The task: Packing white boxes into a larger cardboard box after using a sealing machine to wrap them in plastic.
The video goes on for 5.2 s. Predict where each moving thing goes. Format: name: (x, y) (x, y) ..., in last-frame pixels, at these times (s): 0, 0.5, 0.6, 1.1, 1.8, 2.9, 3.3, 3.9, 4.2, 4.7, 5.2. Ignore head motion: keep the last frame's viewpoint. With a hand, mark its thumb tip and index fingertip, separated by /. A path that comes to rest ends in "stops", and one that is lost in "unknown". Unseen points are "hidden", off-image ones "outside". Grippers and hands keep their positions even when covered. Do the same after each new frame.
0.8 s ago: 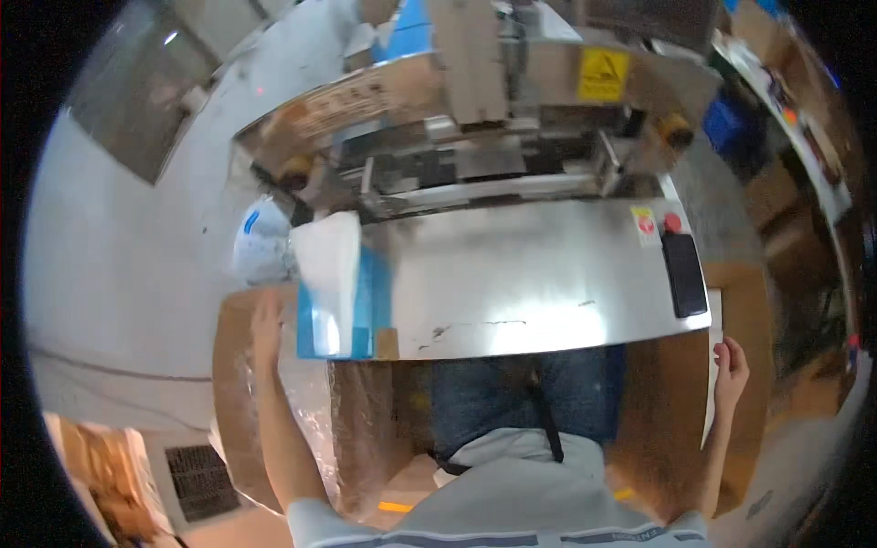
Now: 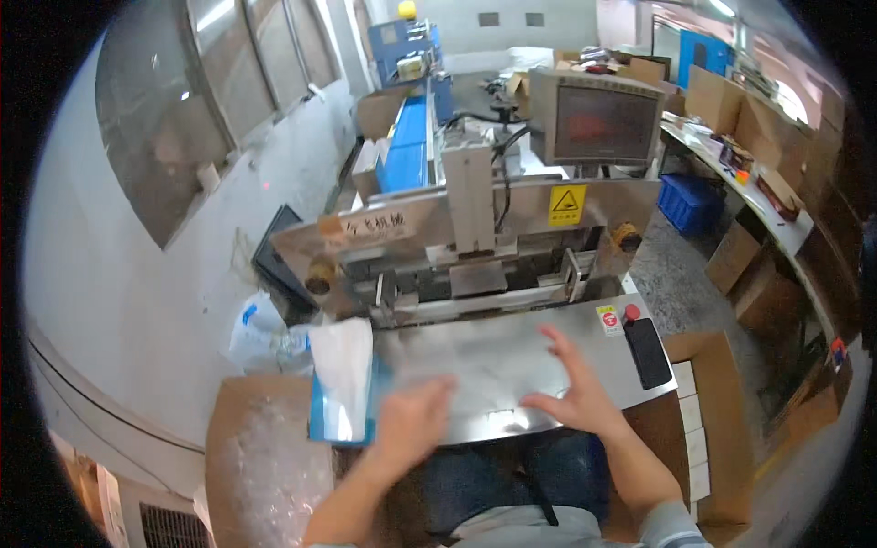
clear plastic bag: (445, 425) (511, 449) (509, 456) (530, 445) (498, 385) (491, 330) (495, 323) (495, 316) hidden hidden hidden
white box-shaped tissue pack with gold logo: hidden hidden hidden hidden hidden hidden hidden (486, 313) (486, 313) (486, 313) (516, 347)
left hand: (446, 392)/(450, 381) (502, 423)/(502, 431) (494, 419)/(494, 420) (520, 440)/(522, 423) (471, 355)/(465, 360) (527, 392)/(505, 368) (526, 399)/(507, 377) (500, 396)/(465, 374) (494, 394)/(462, 374) (480, 368)/(453, 356) (491, 355)/(479, 351)
right hand: (540, 387)/(547, 347) (548, 399)/(550, 394) (543, 411)/(548, 405) (545, 436)/(547, 429) (529, 348)/(536, 349) (502, 309)/(505, 282) (503, 294)/(507, 271) (493, 285)/(506, 265) (526, 301)/(529, 285) (537, 349)/(539, 334) (532, 340)/(539, 331)

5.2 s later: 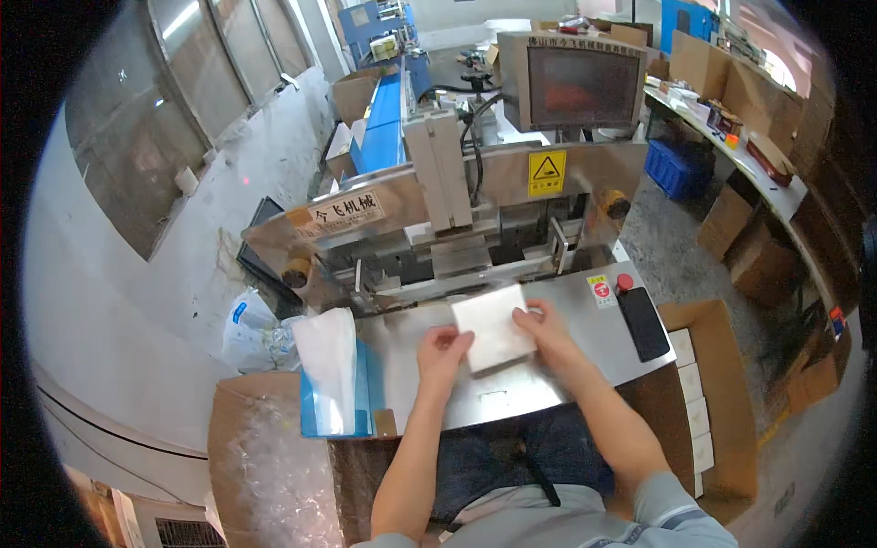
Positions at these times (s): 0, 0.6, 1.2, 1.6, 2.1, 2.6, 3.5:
white box-shaped tissue pack with gold logo: (493, 329) (565, 370) (521, 393) (627, 395) (697, 486) (681, 488) (698, 474)
left hand: (475, 334)/(463, 331) (443, 291)/(448, 297) (358, 439)/(392, 426) (579, 401)/(559, 351) (538, 367)/(528, 339) (537, 371)/(526, 345) (555, 381)/(544, 357)
right hand: (516, 315)/(524, 304) (587, 391)/(580, 339) (556, 427)/(537, 400) (614, 410)/(612, 370) (691, 491)/(704, 480) (675, 472)/(676, 478) (665, 457)/(671, 456)

